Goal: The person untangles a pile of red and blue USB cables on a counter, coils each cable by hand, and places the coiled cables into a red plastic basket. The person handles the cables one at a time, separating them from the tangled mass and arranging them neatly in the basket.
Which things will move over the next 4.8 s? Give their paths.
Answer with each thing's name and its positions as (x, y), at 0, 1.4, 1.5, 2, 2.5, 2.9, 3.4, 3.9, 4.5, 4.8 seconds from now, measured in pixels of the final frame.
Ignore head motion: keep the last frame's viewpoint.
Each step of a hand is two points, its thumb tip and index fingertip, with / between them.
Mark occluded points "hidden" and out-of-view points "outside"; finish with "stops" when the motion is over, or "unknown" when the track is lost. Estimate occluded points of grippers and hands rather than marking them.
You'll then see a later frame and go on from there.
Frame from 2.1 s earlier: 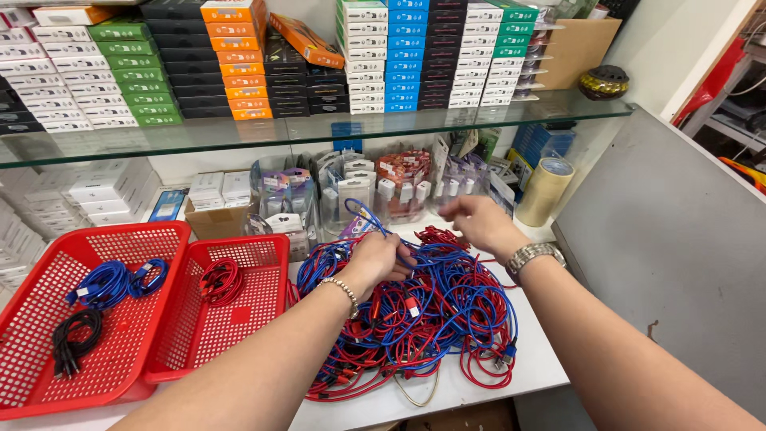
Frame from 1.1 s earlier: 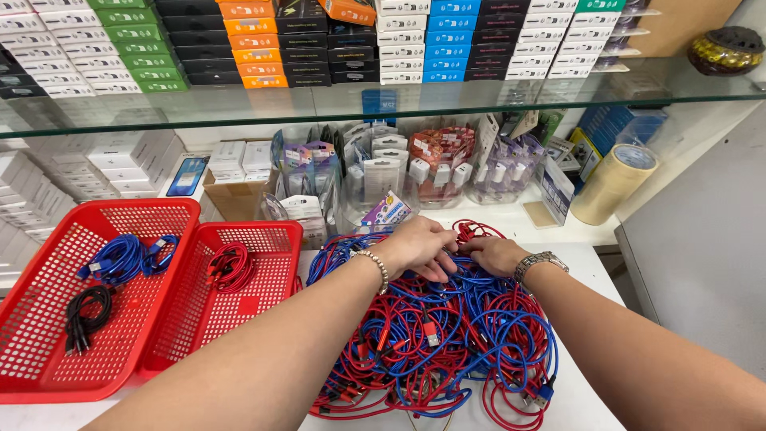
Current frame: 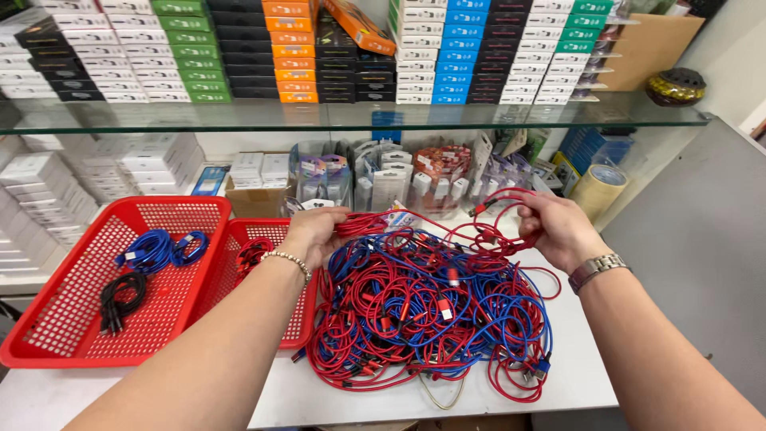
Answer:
red USB cable: (449, 227) (375, 198) (371, 198) (311, 195) (315, 213) (304, 204) (320, 261) (327, 246) (315, 232) (299, 252)
left hand: (345, 216)/(353, 209) (370, 189)/(377, 196) (357, 186)/(370, 202) (277, 161)/(305, 175) (296, 185)/(319, 201) (279, 200)/(288, 227) (339, 242)/(334, 268) (340, 264)/(311, 268) (314, 212)/(319, 225) (301, 245)/(304, 253)
right hand: (524, 194)/(519, 197) (398, 181)/(385, 164) (402, 204)/(389, 188) (424, 248)/(434, 225) (356, 229)/(359, 221) (434, 180)/(436, 197) (400, 206)/(398, 192) (339, 239)/(343, 237) (337, 224)/(331, 243) (396, 238)/(403, 246)

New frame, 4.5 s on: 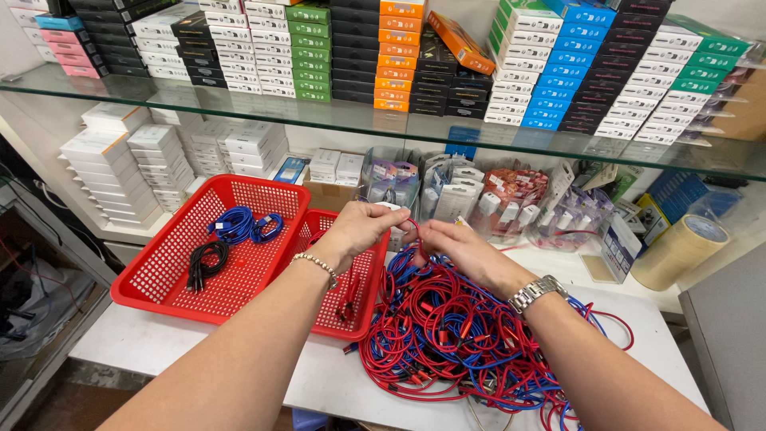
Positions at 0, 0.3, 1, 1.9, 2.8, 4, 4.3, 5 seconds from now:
red USB cable: (405, 233) (383, 250) (393, 233) (388, 236) (410, 207) (430, 199) (448, 205) (397, 199)
left hand: (406, 214)/(406, 227) (387, 243)/(386, 251) (397, 224)/(401, 239) (381, 232)/(385, 228) (413, 218)/(403, 222) (422, 215)/(407, 226) (436, 225)/(422, 230) (401, 185)/(401, 189)
right hand: (428, 230)/(416, 247) (478, 254)/(481, 263) (422, 224)/(418, 235) (416, 240)/(411, 235) (444, 192)/(436, 205) (474, 186)/(469, 191) (475, 187)/(475, 190) (396, 246)/(398, 261)

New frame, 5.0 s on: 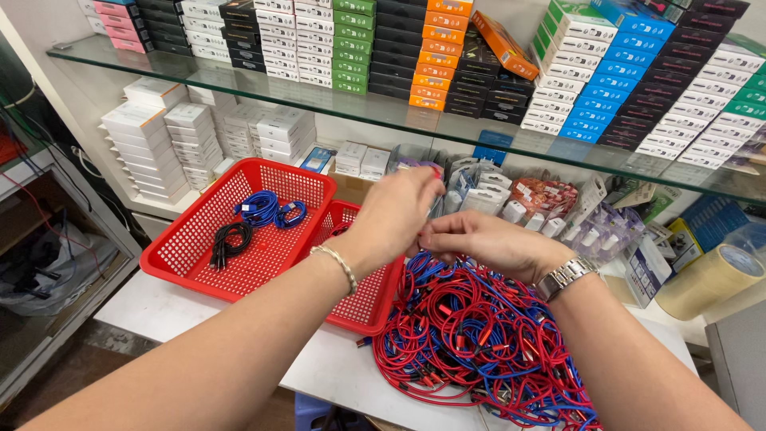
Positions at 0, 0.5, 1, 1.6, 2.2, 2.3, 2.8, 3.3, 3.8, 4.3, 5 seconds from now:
red USB cable: (429, 198) (430, 240) (393, 168) (411, 225) (386, 188) (385, 199) (408, 210) (390, 220) (384, 176) (375, 240) (375, 212)
left hand: (434, 183)/(434, 187) (430, 234)/(417, 241) (363, 140)/(383, 136) (421, 213)/(408, 247) (380, 152)/(397, 156) (386, 167)/(406, 180) (395, 161)/(395, 176) (396, 205)/(380, 213) (364, 137)/(376, 146) (391, 214)/(390, 247) (378, 177)/(390, 194)
right hand: (423, 245)/(424, 260) (443, 239)/(436, 246) (447, 214)/(429, 225) (461, 213)/(452, 217) (403, 265)/(398, 276) (390, 269)/(380, 278) (464, 196)/(453, 200) (410, 236)/(397, 227) (426, 224)/(413, 224) (431, 201)/(429, 212) (389, 238)/(383, 238)

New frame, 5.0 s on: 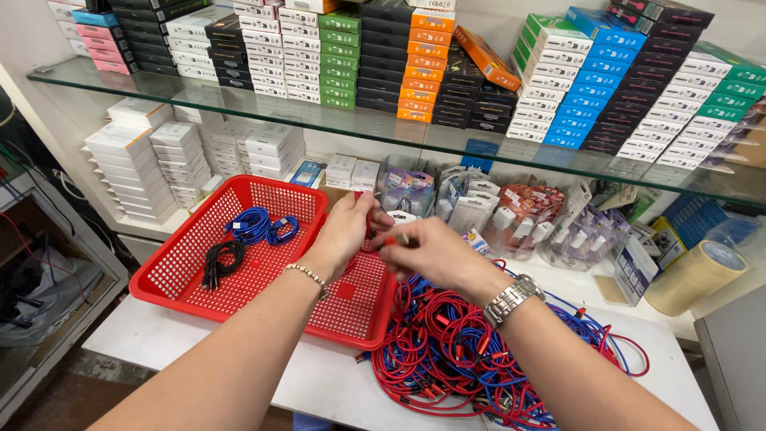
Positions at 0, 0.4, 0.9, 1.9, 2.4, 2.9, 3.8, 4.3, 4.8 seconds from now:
red USB cable: (369, 225) (390, 244) (412, 237) (415, 244) (396, 248) (353, 247) (368, 259) (372, 255) (374, 263)
left hand: (370, 191)/(383, 207) (402, 207)/(408, 231) (411, 233)/(406, 227) (416, 235)/(406, 231) (389, 239)/(385, 232) (349, 250)/(340, 246) (362, 274)/(365, 275) (360, 241)/(347, 256) (426, 231)/(429, 236)
right hand: (384, 251)/(377, 251) (411, 226)/(415, 223) (427, 234)/(432, 226) (418, 233)/(425, 225) (414, 228)/(399, 239) (385, 240)/(378, 248) (385, 245)/(386, 247) (380, 231)/(387, 227) (464, 243)/(459, 250)

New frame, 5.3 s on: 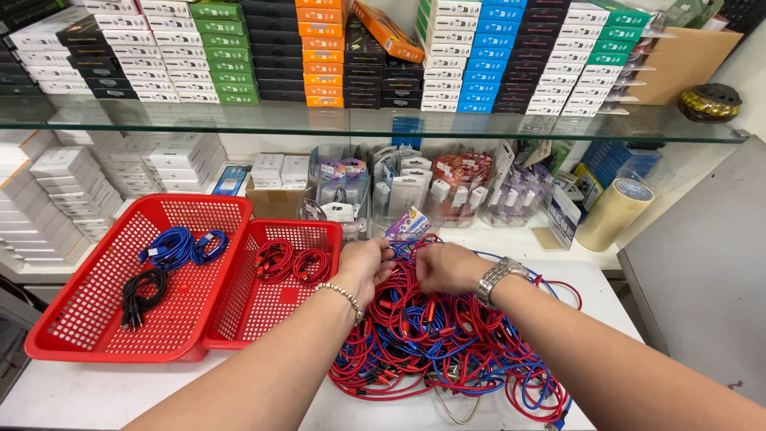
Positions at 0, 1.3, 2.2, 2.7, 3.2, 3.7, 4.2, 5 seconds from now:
red USB cable: (403, 269) (410, 221) (387, 196) (394, 198) (375, 196) (363, 191) (407, 204) (378, 190)
left hand: (382, 243)/(391, 244) (408, 174)/(411, 188) (366, 167)/(377, 180) (419, 228)/(427, 244) (368, 167)/(380, 175) (361, 155)/(380, 173) (408, 208)/(408, 218) (363, 173)/(380, 171)
right hand: (421, 290)/(426, 279) (434, 205)/(423, 215) (400, 248)/(403, 254) (408, 182)/(393, 194) (439, 203)/(432, 224) (405, 205)/(397, 208) (425, 140)/(404, 150) (504, 269)/(489, 245)

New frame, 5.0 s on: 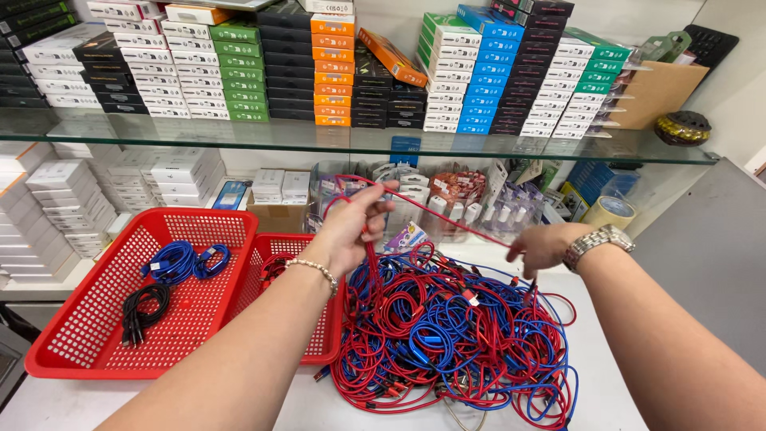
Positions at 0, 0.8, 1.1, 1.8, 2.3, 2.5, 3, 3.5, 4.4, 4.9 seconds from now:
red USB cable: (389, 201) (389, 213) (378, 215) (386, 241) (390, 223) (384, 242) (374, 245) (353, 220) (353, 202) (351, 220)
left hand: (376, 185)/(392, 184) (393, 241)/(371, 233) (393, 241)/(374, 237) (353, 229)/(358, 234) (350, 205)/(372, 212) (341, 203)/(359, 198) (330, 185)/(346, 173) (317, 168)/(338, 159) (336, 186)/(347, 185) (364, 206)/(365, 216)
right hand: (506, 278)/(491, 255) (418, 184)/(418, 188) (395, 194)/(395, 199) (520, 230)/(524, 223) (436, 212)/(427, 228) (478, 218)/(482, 223) (486, 245)/(491, 236) (418, 217)/(414, 231) (418, 211)/(407, 214) (420, 218)/(420, 226)

